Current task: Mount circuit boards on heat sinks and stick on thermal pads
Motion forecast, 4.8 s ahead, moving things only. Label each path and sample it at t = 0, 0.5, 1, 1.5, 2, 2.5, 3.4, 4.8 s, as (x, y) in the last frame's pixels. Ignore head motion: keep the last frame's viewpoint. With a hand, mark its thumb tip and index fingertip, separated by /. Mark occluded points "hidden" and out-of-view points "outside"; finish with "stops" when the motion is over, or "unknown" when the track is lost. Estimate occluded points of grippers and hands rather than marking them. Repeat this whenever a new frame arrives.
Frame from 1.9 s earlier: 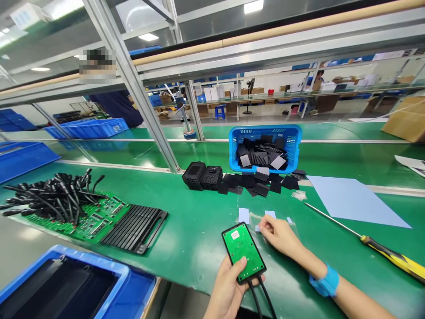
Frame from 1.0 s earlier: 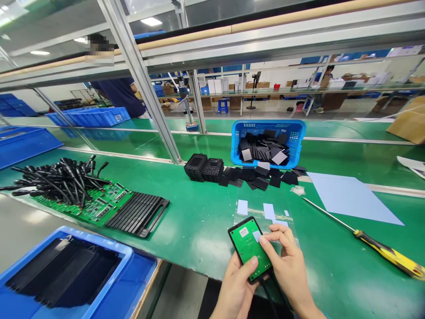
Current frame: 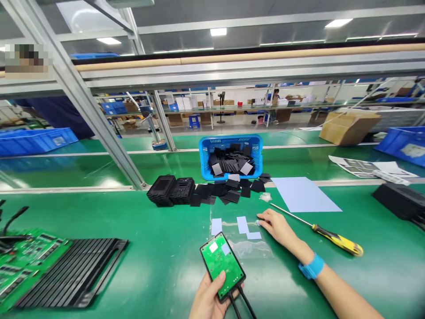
green circuit board in black housing with cables: (222, 265) (230, 266) (237, 275) (237, 277) (221, 265) (216, 258) (210, 262) (207, 256)
small pale blue thermal pad: (226, 249) (235, 252) (232, 252) (229, 251) (226, 251) (220, 245) (215, 248) (211, 243)
small narrow pale blue thermal pad: (259, 223) (262, 222) (236, 280) (234, 283) (217, 271) (212, 264) (205, 267) (204, 260)
left hand: (228, 270)/(226, 258) (234, 277)/(231, 260) (248, 298)/(238, 258) (247, 303)/(236, 259) (228, 280)/(218, 255) (222, 271)/(214, 250) (216, 275)/(210, 254) (213, 267)/(206, 249)
right hand: (261, 220)/(257, 221) (263, 218)/(264, 223) (239, 270)/(240, 280) (238, 273)/(238, 282) (249, 223)/(243, 225) (246, 217)/(242, 217) (223, 233)/(223, 241) (220, 223)/(216, 225)

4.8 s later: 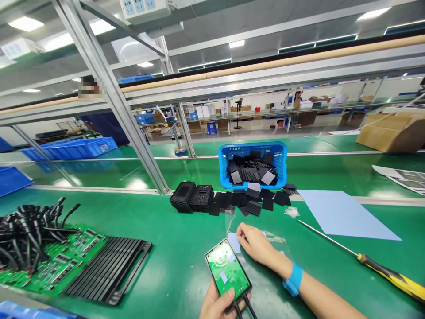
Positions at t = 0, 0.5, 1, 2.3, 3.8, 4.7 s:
green circuit board in black housing with cables: (227, 272) (227, 272) (228, 274) (245, 277) stops
small pale blue thermal pad: (231, 258) (230, 258) (231, 258) (251, 264) stops
small narrow pale blue thermal pad: (224, 277) (224, 278) (224, 279) (239, 279) (239, 282) (239, 283)
larger pale blue thermal pad: (234, 243) (234, 242) (234, 244) (257, 291) stops
left hand: (234, 287)/(226, 264) (235, 287)/(226, 265) (236, 288)/(222, 264) (251, 296)/(237, 264) (257, 299)/(240, 265) (258, 299)/(242, 266)
right hand: (240, 236)/(235, 238) (240, 236)/(235, 233) (238, 239)/(235, 238) (253, 280)/(255, 284) (258, 283)/(254, 279) (257, 283)/(256, 284)

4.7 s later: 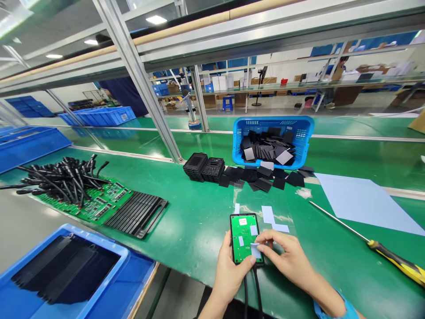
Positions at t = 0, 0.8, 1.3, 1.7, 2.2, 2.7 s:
left hand: (256, 255)/(245, 229) (257, 256)/(245, 231) (257, 257)/(245, 231) (258, 256)/(249, 234) (253, 254)/(238, 230) (250, 255)/(233, 231)
right hand: (257, 243)/(256, 244) (259, 241)/(259, 227) (258, 237)/(259, 240) (260, 236)/(258, 241) (278, 214)/(275, 215) (283, 214)/(277, 215)

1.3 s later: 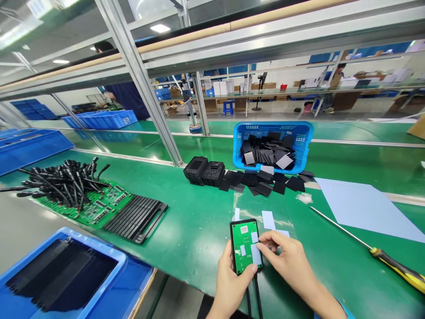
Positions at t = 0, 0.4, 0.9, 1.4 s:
left hand: (257, 264)/(245, 236) (259, 264)/(249, 240) (254, 261)/(238, 236) (251, 262)/(233, 236)
right hand: (259, 243)/(260, 246) (261, 242)/(259, 248) (280, 220)/(276, 220) (284, 219)/(278, 221)

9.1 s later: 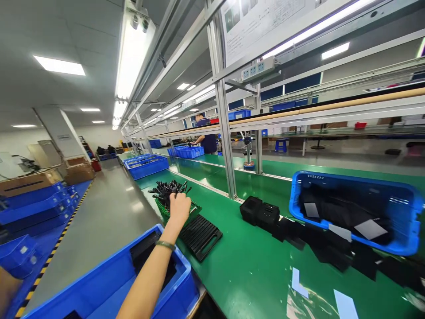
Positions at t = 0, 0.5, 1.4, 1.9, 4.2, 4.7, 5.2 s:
green display circuit board with cables: hidden (293, 281) outside outside (237, 241) stops
black plastic housing: (252, 205) (252, 205) (252, 205) (252, 205) (251, 203) (271, 222) hidden
left hand: (196, 201)/(194, 198) (292, 296)/(282, 287) outside outside (251, 218)/(251, 209) (268, 230)/(275, 227) unknown

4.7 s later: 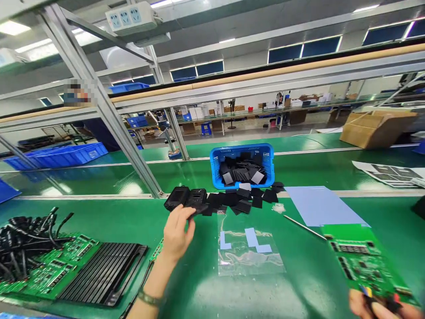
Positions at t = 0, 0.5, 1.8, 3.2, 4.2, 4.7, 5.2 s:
green display circuit board with cables: hidden (269, 291) (253, 316) (248, 311) stops
black plastic housing: (193, 210) hidden (255, 310) (249, 309) (247, 306) (244, 297) (243, 298)

